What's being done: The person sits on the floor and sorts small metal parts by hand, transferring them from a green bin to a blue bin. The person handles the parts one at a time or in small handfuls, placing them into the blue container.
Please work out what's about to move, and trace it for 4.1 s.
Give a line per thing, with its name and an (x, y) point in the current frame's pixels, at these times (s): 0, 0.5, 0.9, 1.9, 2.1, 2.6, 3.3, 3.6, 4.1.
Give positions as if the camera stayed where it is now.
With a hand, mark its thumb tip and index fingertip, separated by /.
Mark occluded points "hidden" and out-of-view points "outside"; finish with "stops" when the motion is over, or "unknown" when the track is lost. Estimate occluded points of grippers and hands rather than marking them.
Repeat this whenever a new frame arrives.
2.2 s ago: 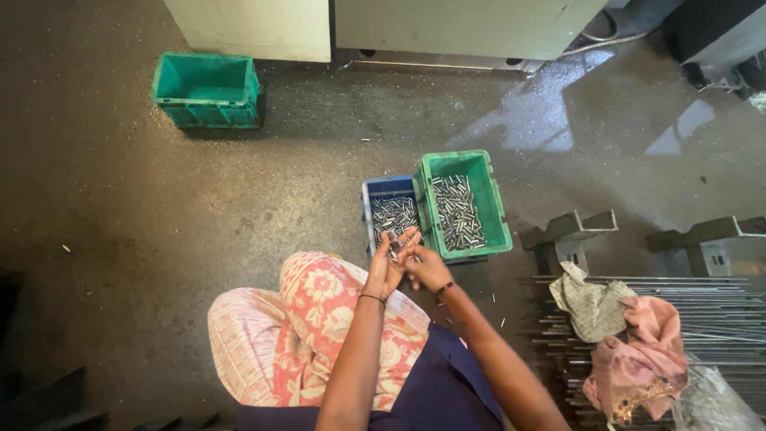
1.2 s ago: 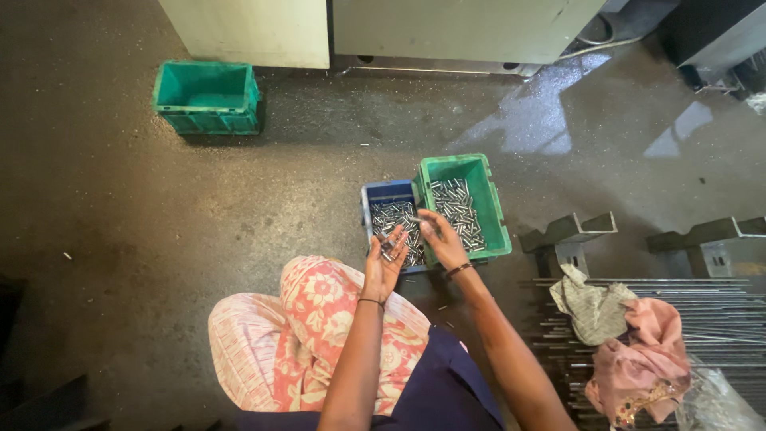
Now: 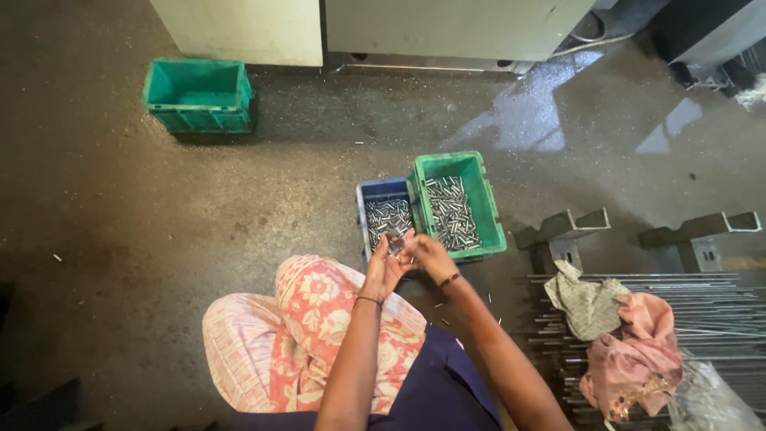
small flat metal gauge: (395, 241) (397, 235) (399, 238) (399, 245) (400, 246) (403, 248) (390, 243) (400, 230) (413, 226)
left hand: (384, 232)/(411, 231) (380, 237)/(399, 240) (382, 235)/(408, 239) (389, 235)/(400, 248) (388, 236)/(400, 249) (395, 238)/(410, 250) (381, 240)/(389, 241) (401, 237)/(400, 239) (418, 229)/(414, 225)
right hand: (409, 243)/(405, 247) (393, 254)/(397, 246) (409, 251)/(400, 249) (411, 245)/(407, 246) (410, 247)/(407, 249) (410, 246)/(409, 256) (432, 221)/(428, 227) (432, 214)/(446, 197) (433, 209)/(445, 184)

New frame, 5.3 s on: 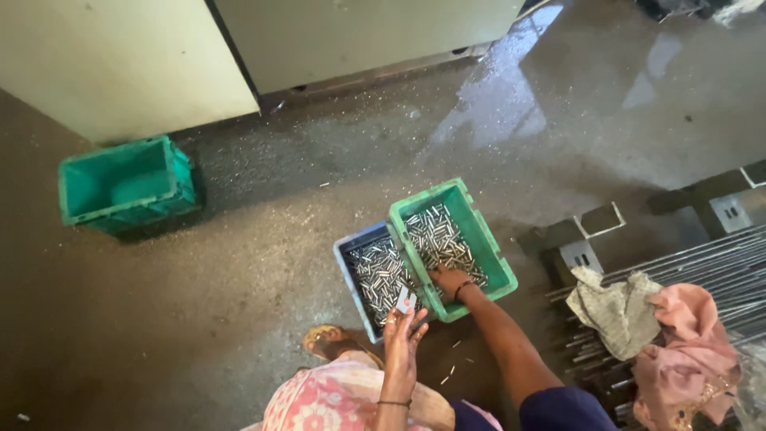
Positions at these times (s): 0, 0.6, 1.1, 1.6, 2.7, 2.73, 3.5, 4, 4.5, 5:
small flat metal gauge: (406, 300) (402, 307) (398, 312) (396, 317) hidden hidden (399, 349) (386, 340) (383, 339) (388, 345)
handful of small metal pins: hidden (460, 266) (474, 253) (444, 299) (395, 346) (396, 347) (401, 368) (395, 360) (390, 358) (395, 364)
left hand: (409, 314)/(406, 305) (405, 318)/(403, 311) (392, 322)/(397, 313) (384, 323)/(392, 314) (375, 329)/(398, 331) (376, 329)/(400, 333) (387, 340)/(412, 361) (373, 330)/(397, 342) (369, 334)/(391, 340) (374, 338)/(402, 348)
right hand: (439, 304)/(424, 274) (459, 253)/(461, 244) (483, 236)/(475, 234) (458, 275)/(449, 284) (413, 334)/(414, 307) (413, 334)/(412, 309) (416, 340)/(408, 333) (425, 337)/(416, 338) (408, 352)/(411, 341) (412, 342)/(400, 336)

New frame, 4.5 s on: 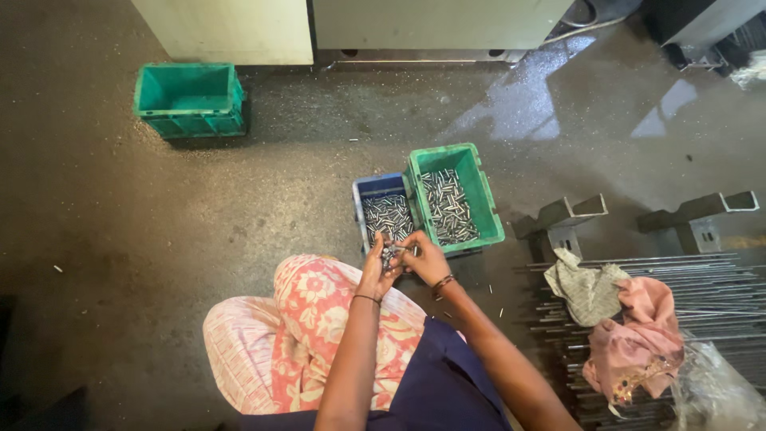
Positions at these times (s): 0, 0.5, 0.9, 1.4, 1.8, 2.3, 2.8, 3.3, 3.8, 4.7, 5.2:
right hand: (405, 254)/(409, 247) (410, 243)/(401, 238) (412, 235)/(405, 241) (396, 258)/(402, 252) (403, 242)/(397, 237) (406, 236)/(403, 245) (398, 250)/(391, 243) (399, 241)/(395, 238) (407, 237)/(402, 245) (401, 246)/(398, 238) (403, 245)/(397, 239)

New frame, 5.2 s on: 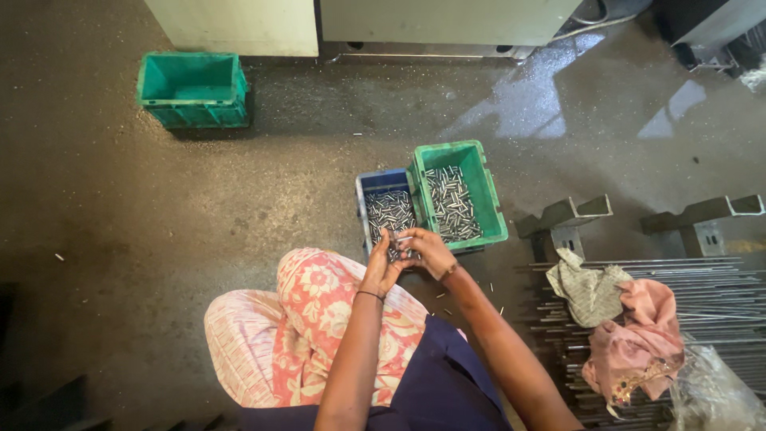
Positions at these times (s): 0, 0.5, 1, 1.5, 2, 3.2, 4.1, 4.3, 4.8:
left hand: (382, 230)/(397, 237) (374, 229)/(395, 234) (385, 231)/(402, 237) (378, 229)/(403, 231) (375, 231)/(390, 233) (385, 232)/(401, 237) (374, 232)/(389, 233) (374, 228)/(386, 230) (367, 234)/(387, 231)
right hand: (406, 243)/(400, 238) (399, 252)/(406, 242) (408, 238)/(402, 238) (417, 233)/(414, 241) (393, 252)/(399, 245) (404, 240)/(400, 238) (399, 243)/(397, 237) (398, 240)/(396, 234) (395, 257)/(397, 245)

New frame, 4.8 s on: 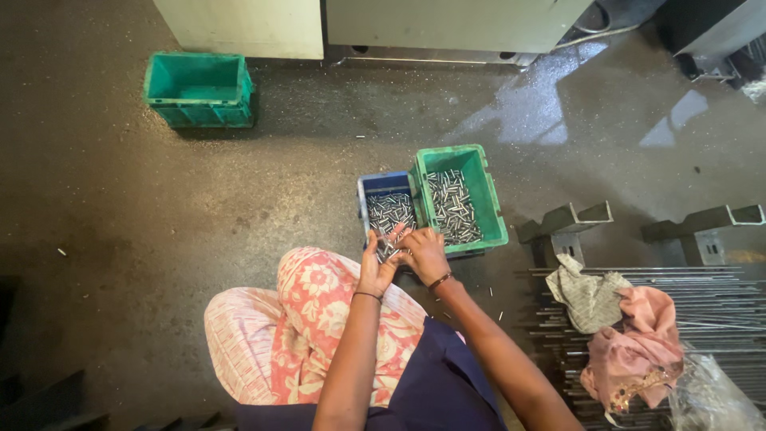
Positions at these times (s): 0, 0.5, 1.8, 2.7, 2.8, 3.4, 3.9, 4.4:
left hand: (369, 234)/(389, 232) (380, 233)/(401, 233) (375, 230)/(402, 227) (377, 230)/(407, 227) (376, 227)/(407, 223) (371, 231)/(395, 231) (382, 232)/(399, 236) (381, 228)/(407, 222)
right hand: (396, 257)/(399, 245) (401, 237)/(401, 234) (414, 239)/(402, 234) (398, 243)/(399, 241) (394, 252)/(398, 248) (389, 259)/(390, 248) (399, 239)/(395, 237) (398, 249)/(402, 245)

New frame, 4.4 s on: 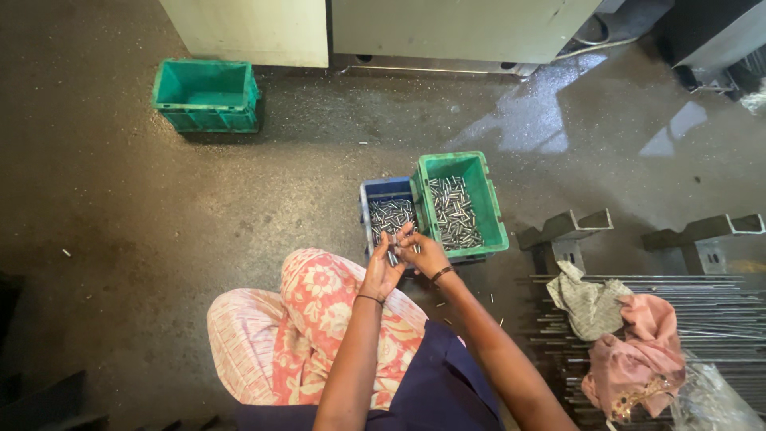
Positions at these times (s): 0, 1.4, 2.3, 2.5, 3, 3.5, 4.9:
left hand: (383, 230)/(409, 225) (376, 233)/(390, 237) (375, 232)/(399, 227) (378, 232)/(401, 227) (383, 233)/(407, 231) (375, 231)/(394, 228) (373, 235)/(387, 240)
right hand: (400, 251)/(404, 247) (406, 247)/(402, 249) (429, 231)/(421, 240) (397, 255)/(399, 254) (406, 245)/(404, 242) (413, 239)/(410, 246) (424, 206)/(426, 198)

